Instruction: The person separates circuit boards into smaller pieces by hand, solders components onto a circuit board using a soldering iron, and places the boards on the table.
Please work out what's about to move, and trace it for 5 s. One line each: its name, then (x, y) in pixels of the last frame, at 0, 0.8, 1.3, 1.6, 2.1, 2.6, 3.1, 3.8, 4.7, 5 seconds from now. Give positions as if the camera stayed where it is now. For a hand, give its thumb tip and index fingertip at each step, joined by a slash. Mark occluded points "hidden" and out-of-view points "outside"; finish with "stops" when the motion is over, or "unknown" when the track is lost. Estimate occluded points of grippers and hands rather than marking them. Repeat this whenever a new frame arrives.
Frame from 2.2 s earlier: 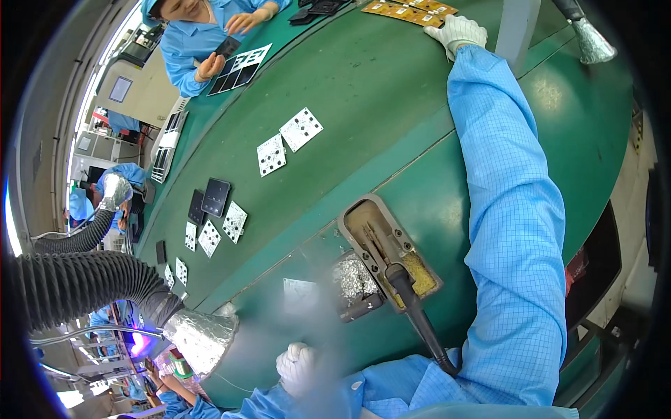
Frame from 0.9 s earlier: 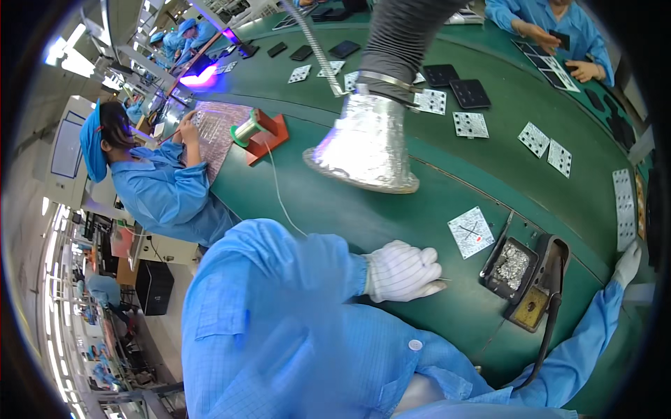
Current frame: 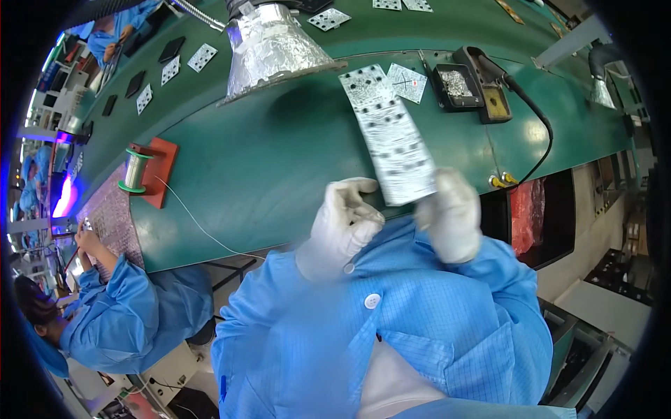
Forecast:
white circuit board panel: (388, 134) (311, 173) (311, 169) (312, 167) (316, 166) (321, 164) (318, 160) (324, 168) (289, 185) (289, 185)
black soldering iron: (505, 80) (505, 80) (505, 80) (505, 80) (505, 80) (505, 80) (505, 80) (505, 80) (513, 86) (533, 93)
thin solder wire: (215, 241) (185, 238) (183, 234) (183, 235) (179, 239) (176, 243) (176, 245) (184, 217) (172, 252) (180, 250)
left hand: (381, 212)/(360, 190) (233, 190)/(225, 176) (230, 188)/(225, 169) (228, 186)/(223, 169) (228, 179)/(225, 169) (230, 181)/(224, 172) (224, 182)/(223, 177) (262, 213)/(218, 198) (227, 198)/(222, 197) (224, 206)/(230, 206)
right hand: (442, 170)/(423, 177) (393, 137)/(378, 144) (396, 133)/(381, 138) (393, 134)/(380, 137) (398, 132)/(383, 134) (398, 132)/(382, 132) (397, 135)/(392, 125) (393, 128)/(385, 118) (519, 116)/(524, 95) (542, 98)/(543, 93)

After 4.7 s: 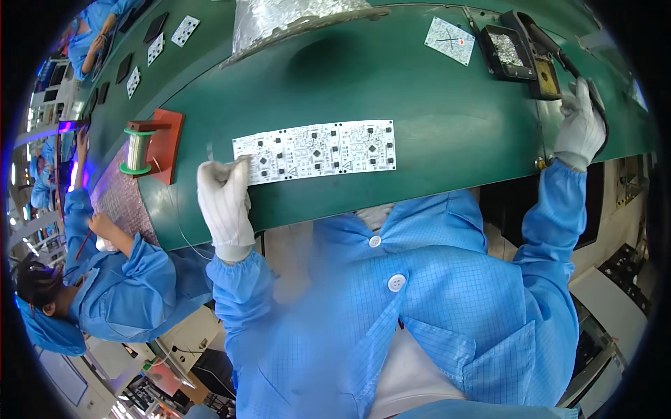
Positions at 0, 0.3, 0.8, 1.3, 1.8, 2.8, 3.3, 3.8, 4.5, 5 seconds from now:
white circuit board panel: (315, 151) (316, 154) (316, 151) (317, 151) (322, 153) (332, 153) (355, 139) (341, 140) (342, 140) (346, 146)
black soldering iron: (567, 65) (588, 79) (454, 105) (437, 101) (435, 96) (516, 94) (548, 98) (394, 88) (387, 91) (387, 99)
thin solder wire: (185, 236) (192, 237) (202, 228) (203, 224) (188, 199) (265, 216) (184, 175) (196, 233) (198, 226) (174, 185)
left hand: (243, 169)/(238, 168) (239, 182)/(247, 181) (341, 151)/(332, 152) (349, 149)/(339, 150) (349, 133)/(324, 119) (369, 139)/(364, 112) (357, 107)/(349, 92) (314, 145)/(306, 146) (329, 141)/(316, 142) (338, 137)/(322, 112)
right hand: (569, 97)/(576, 76) (595, 86)/(596, 81) (451, 102)/(436, 94) (440, 95)/(423, 94) (435, 91)/(420, 90) (522, 92)/(510, 79) (554, 100)/(550, 89) (410, 78)/(395, 79) (400, 75)/(388, 79) (411, 86)/(395, 85)

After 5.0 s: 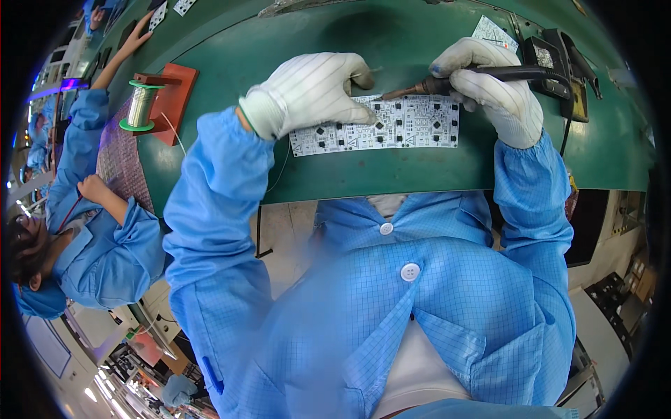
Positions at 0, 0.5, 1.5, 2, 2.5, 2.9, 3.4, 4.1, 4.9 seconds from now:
white circuit board panel: (375, 124) (374, 124) (383, 122) (373, 118) (373, 124) (369, 167) (351, 131) (286, 116) (318, 63)
small white circuit board: hidden hidden hidden hidden hidden hidden hidden (483, 151) (533, 93)
black soldering iron: (453, 82) (464, 74) (612, 147) (609, 102) (640, 139) stops
thin solder wire: (179, 142) (273, 165) (191, 185) (194, 223) (190, 210) (199, 206) (240, 213) (240, 211) (222, 180)
left hand: (368, 113)/(354, 84) (367, 127)/(366, 93) (303, 105)/(289, 106) (286, 141)/(270, 139) (293, 159)/(274, 161) (363, 204)/(316, 130) (371, 160)/(387, 148) (346, 161)/(359, 118) (390, 132)/(389, 56)
right hand: (460, 75)/(442, 71) (466, 85)/(450, 77) (594, 131)/(591, 120) (598, 94)/(590, 87) (455, 125)/(474, 108) (473, 160)/(501, 148) (465, 171)/(439, 149) (462, 139)/(441, 130) (495, 97)/(498, 72)

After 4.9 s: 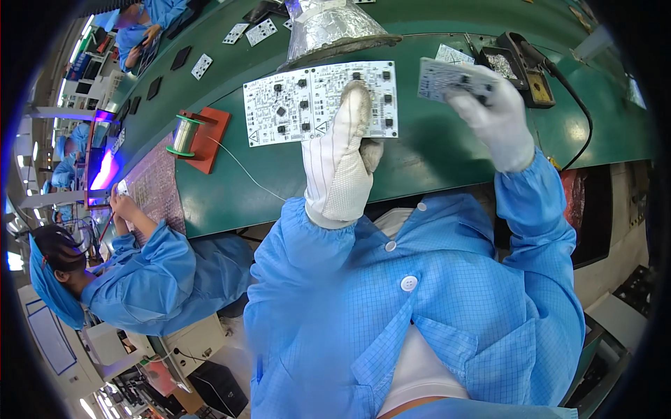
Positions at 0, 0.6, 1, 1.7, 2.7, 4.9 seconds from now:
white circuit board panel: (320, 103) (332, 123) (317, 122) (349, 124) (313, 125) (219, 70)
small white circuit board: (453, 82) (444, 44) (465, 5) (448, 4) stops
small white circuit board: hidden hidden hidden (396, 107) (417, 104) (432, 19)
thin solder wire: (255, 180) (252, 185) (250, 185) (240, 203) (245, 191) (286, 147)
left hand: (375, 146)/(359, 89) (367, 152)/(369, 117) (363, 144)/(363, 111) (360, 128)/(343, 106) (321, 126)/(333, 118) (248, 68)/(240, 73)
right hand: (445, 101)/(442, 82) (444, 48)/(448, 45) (468, 10)/(479, 9) (400, 116)/(402, 105) (415, 120)/(420, 100) (437, 20)/(442, 15)

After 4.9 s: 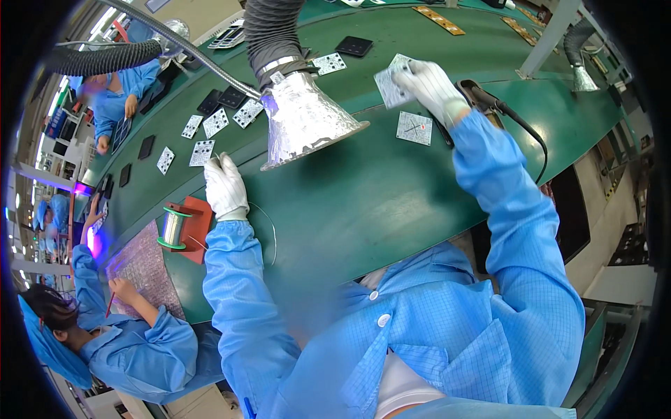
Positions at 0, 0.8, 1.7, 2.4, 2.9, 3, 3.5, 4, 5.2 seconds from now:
white circuit board panel: (438, 20) (438, 20) (430, 17) (457, 31) (381, 205) (357, 211) stops
small white circuit board: (393, 87) (373, 78) (373, 78) (373, 78) (373, 78) (373, 78) hidden hidden hidden
black soldering iron: (500, 106) (500, 106) (500, 106) (500, 106) (500, 106) (500, 106) (504, 103) (500, 141) (437, 194)
thin solder wire: (273, 230) (267, 234) (263, 218) (280, 226) (231, 287) (237, 299) (256, 284) (259, 279) (264, 277)
left hand: (227, 154)/(219, 158) (235, 168)/(231, 168) (240, 171)/(237, 172) (250, 164)/(244, 164) (286, 233)/(283, 228) (304, 249)/(302, 245) (356, 245)/(354, 242) (354, 249)/(352, 248) (382, 233)/(381, 224)
right hand: (398, 87)/(400, 79) (454, 1)/outside (447, 28)/(450, 28) (476, 18)/(481, 17) (432, 177)/(427, 172) (407, 179)/(398, 164) (516, 130)/(512, 110) (509, 144)/(512, 137) (444, 204)/(437, 194)

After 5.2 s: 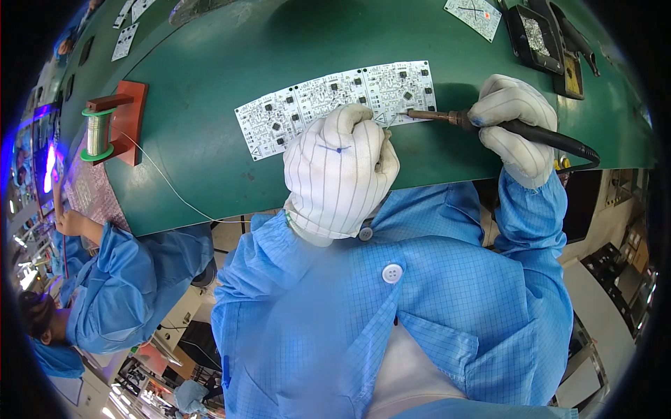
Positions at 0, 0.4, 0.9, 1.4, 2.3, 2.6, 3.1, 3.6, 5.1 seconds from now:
white circuit board panel: (335, 103) (343, 108) (342, 114) (381, 109) (381, 109) (381, 109) (388, 106) (363, 127) (321, 130)
black soldering iron: (484, 120) (545, 104) (541, 84) (513, 77) (513, 79) (513, 76) (510, 65) (517, 63) (613, 90)
thin solder wire: (183, 201) (187, 217) (174, 235) (170, 228) (170, 234) (169, 233) (168, 225) (161, 229) (115, 191)
left hand: (374, 141)/(375, 129) (349, 160)/(340, 157) (306, 160)/(294, 165) (296, 146)/(285, 148) (292, 152)/(282, 156) (287, 149)/(279, 152) (284, 139)/(278, 135) (268, 176)/(235, 205) (190, 202)/(165, 233)
right hand: (487, 139)/(482, 120) (550, 114)/(552, 97) (540, 93)/(546, 80) (515, 87)/(521, 71) (515, 86)/(521, 70) (520, 84)/(522, 58) (487, 82)/(494, 68) (484, 92)/(498, 71) unknown

